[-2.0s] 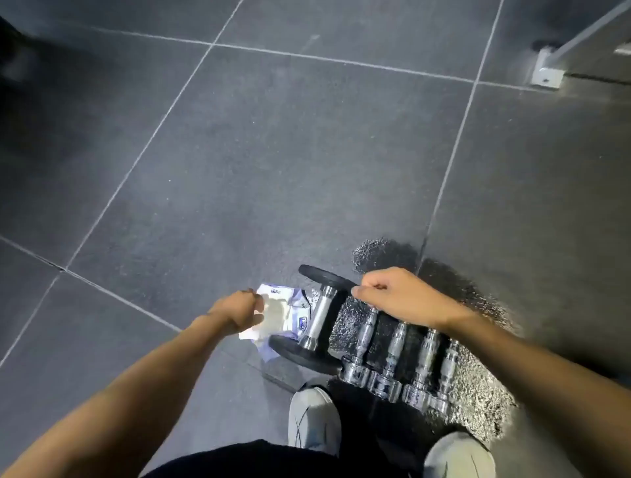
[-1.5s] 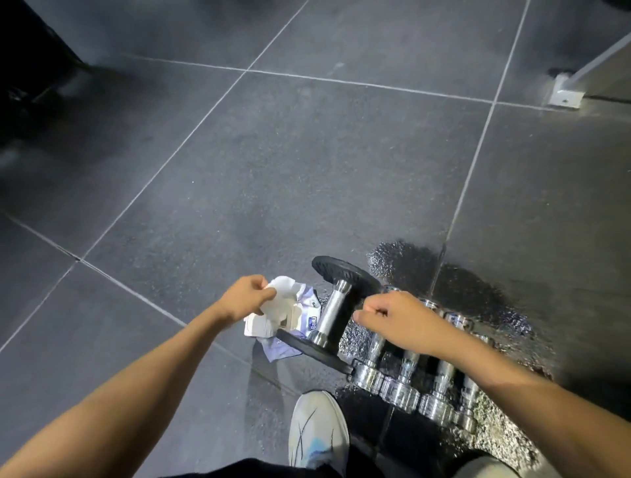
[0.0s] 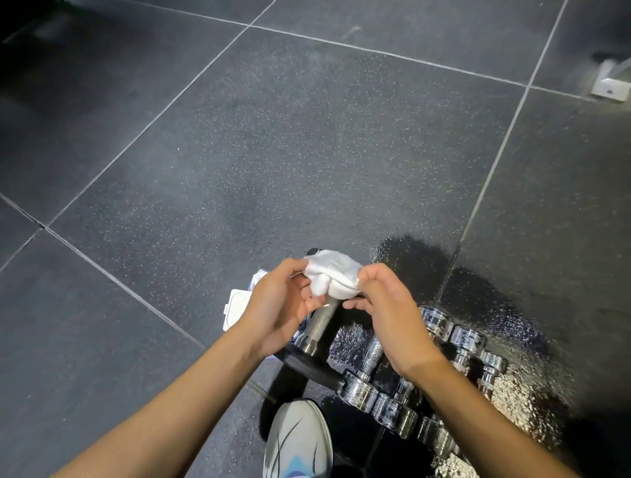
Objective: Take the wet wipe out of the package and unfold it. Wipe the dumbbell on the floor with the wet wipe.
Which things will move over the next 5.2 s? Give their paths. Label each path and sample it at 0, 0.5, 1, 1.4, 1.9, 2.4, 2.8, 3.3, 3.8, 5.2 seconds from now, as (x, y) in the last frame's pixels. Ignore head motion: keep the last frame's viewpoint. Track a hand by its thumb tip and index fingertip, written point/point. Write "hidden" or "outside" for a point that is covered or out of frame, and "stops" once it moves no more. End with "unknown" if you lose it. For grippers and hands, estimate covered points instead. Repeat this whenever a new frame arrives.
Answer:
white wet wipe: (332, 273) (350, 297) (349, 302) (350, 307) (370, 304) (344, 317) (330, 317) (313, 306) (321, 310) (322, 309)
left hand: (309, 263)/(329, 267) (351, 298)/(345, 272) (350, 299)/(351, 285) (354, 307)/(366, 305) (349, 304)/(345, 296) (314, 274)/(312, 290) (316, 271)/(308, 271) (296, 258)/(290, 262) (283, 275)/(292, 299) (274, 276)/(280, 301)
right hand: (361, 280)/(353, 291) (353, 289)/(349, 274) (361, 288)/(379, 275) (358, 305)/(359, 307) (412, 292)/(400, 286) (403, 286)/(397, 299) (371, 311)/(379, 318) (329, 317)/(307, 303) (310, 333)/(303, 331) (312, 336)/(305, 332)

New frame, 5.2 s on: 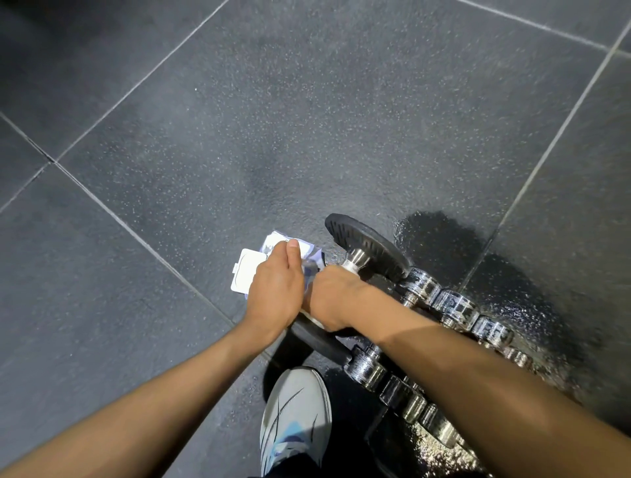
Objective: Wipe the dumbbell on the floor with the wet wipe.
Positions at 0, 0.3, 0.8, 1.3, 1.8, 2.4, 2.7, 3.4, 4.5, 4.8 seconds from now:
white wet wipe: (337, 281) (324, 297) (329, 293) (333, 293) (339, 284) (331, 288) (336, 286) (332, 292) (335, 291) (342, 281)
right hand: (324, 308)/(317, 302) (335, 295)/(319, 292) (332, 319)/(310, 301) (331, 300)/(320, 297) (341, 283)/(335, 280) (350, 276)/(338, 268) (342, 289)/(328, 274) (339, 292)/(325, 292) (334, 300)/(317, 301) (328, 300)/(325, 306)

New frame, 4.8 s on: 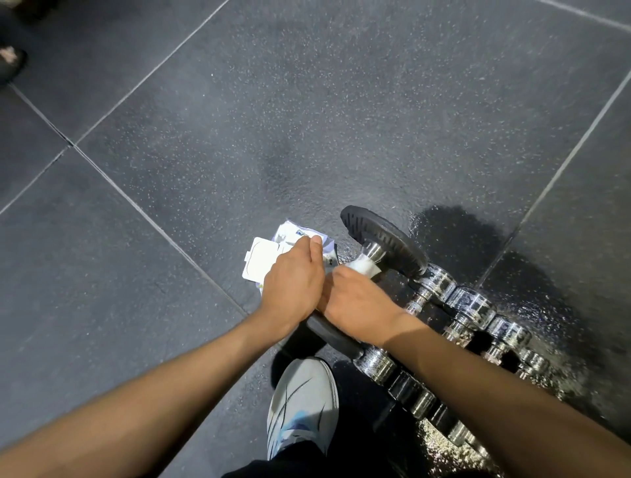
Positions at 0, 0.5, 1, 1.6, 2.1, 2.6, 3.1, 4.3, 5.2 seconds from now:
white wet wipe: (355, 273) (355, 272) (350, 278) (364, 284) (354, 274) (358, 268) (349, 268) stops
right hand: (340, 292)/(337, 297) (340, 287)/(335, 293) (341, 283)/(331, 280) (361, 295)/(369, 260) (362, 251)/(340, 249) (342, 280)/(354, 250) (359, 280)/(351, 270) (369, 262)/(343, 248) (366, 268)/(341, 254)

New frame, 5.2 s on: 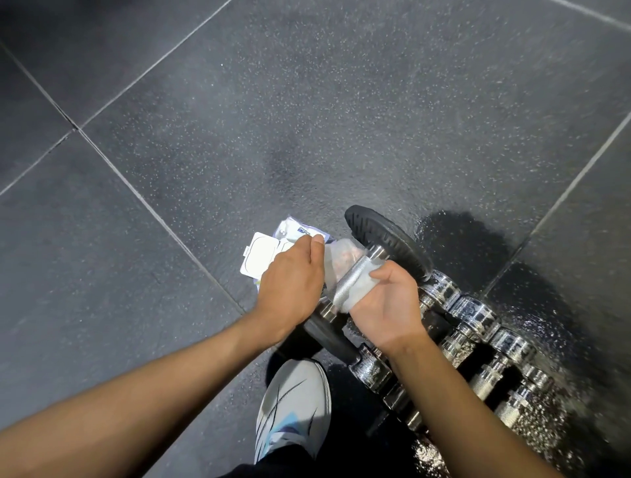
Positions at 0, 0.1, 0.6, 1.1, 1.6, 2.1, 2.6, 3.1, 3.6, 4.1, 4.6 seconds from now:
white wet wipe: (351, 274) (351, 270) (374, 296) (343, 285) (351, 266) (361, 283) (367, 287) (355, 278) (373, 284) (344, 284) (345, 285)
right hand: (368, 271)/(342, 255) (371, 266)/(344, 250) (364, 302)/(364, 281) (365, 307)/(334, 278) (369, 293)/(348, 261) (393, 310)/(365, 275) (356, 308)/(355, 281) (367, 277)/(360, 260) (360, 304)/(353, 288) (378, 316)/(338, 278) (350, 323)/(319, 303)

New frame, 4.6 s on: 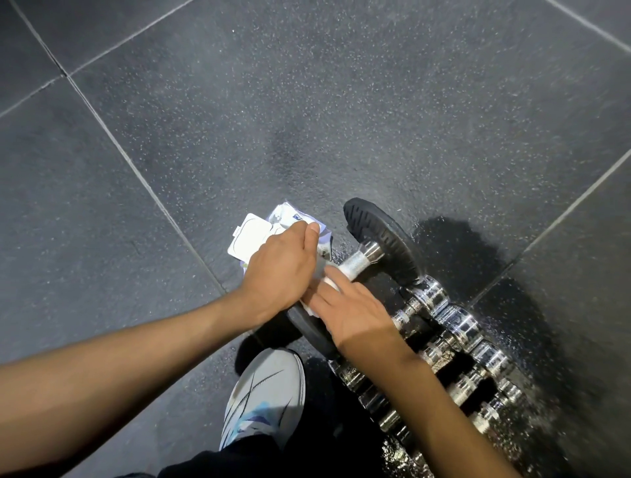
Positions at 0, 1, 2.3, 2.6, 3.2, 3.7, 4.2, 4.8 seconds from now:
white wet wipe: (335, 279) (328, 319) (360, 284) (364, 278) (341, 265) (356, 283) (348, 293) (353, 306)
right hand: (335, 319)/(307, 295) (361, 347)/(322, 307) (351, 290)/(373, 250) (352, 308)/(367, 257) (352, 305)/(321, 273) (356, 321)/(344, 284) (355, 315)/(360, 276) (363, 313)/(356, 279)

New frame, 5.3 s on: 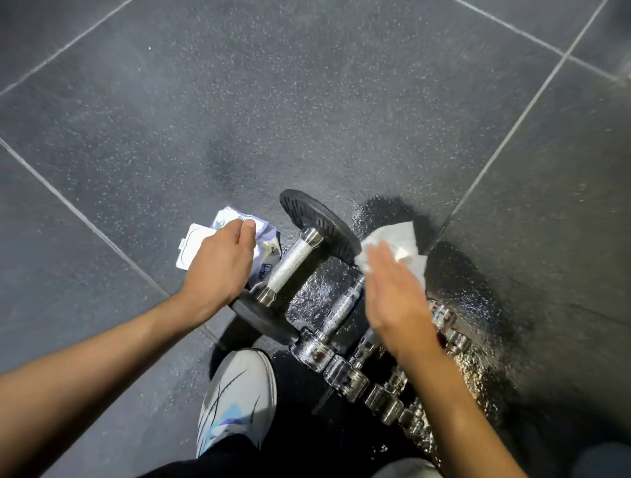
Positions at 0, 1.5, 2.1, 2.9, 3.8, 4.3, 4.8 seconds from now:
white wet wipe: (393, 255) (335, 337) (325, 332) (307, 356) (324, 343) (346, 293) (341, 287)
right hand: (377, 275)/(371, 252) (364, 351)/(344, 321) (349, 324)/(333, 304) (307, 387)/(292, 364) (324, 358)/(314, 345) (352, 307)/(346, 289) (356, 297)/(339, 281)

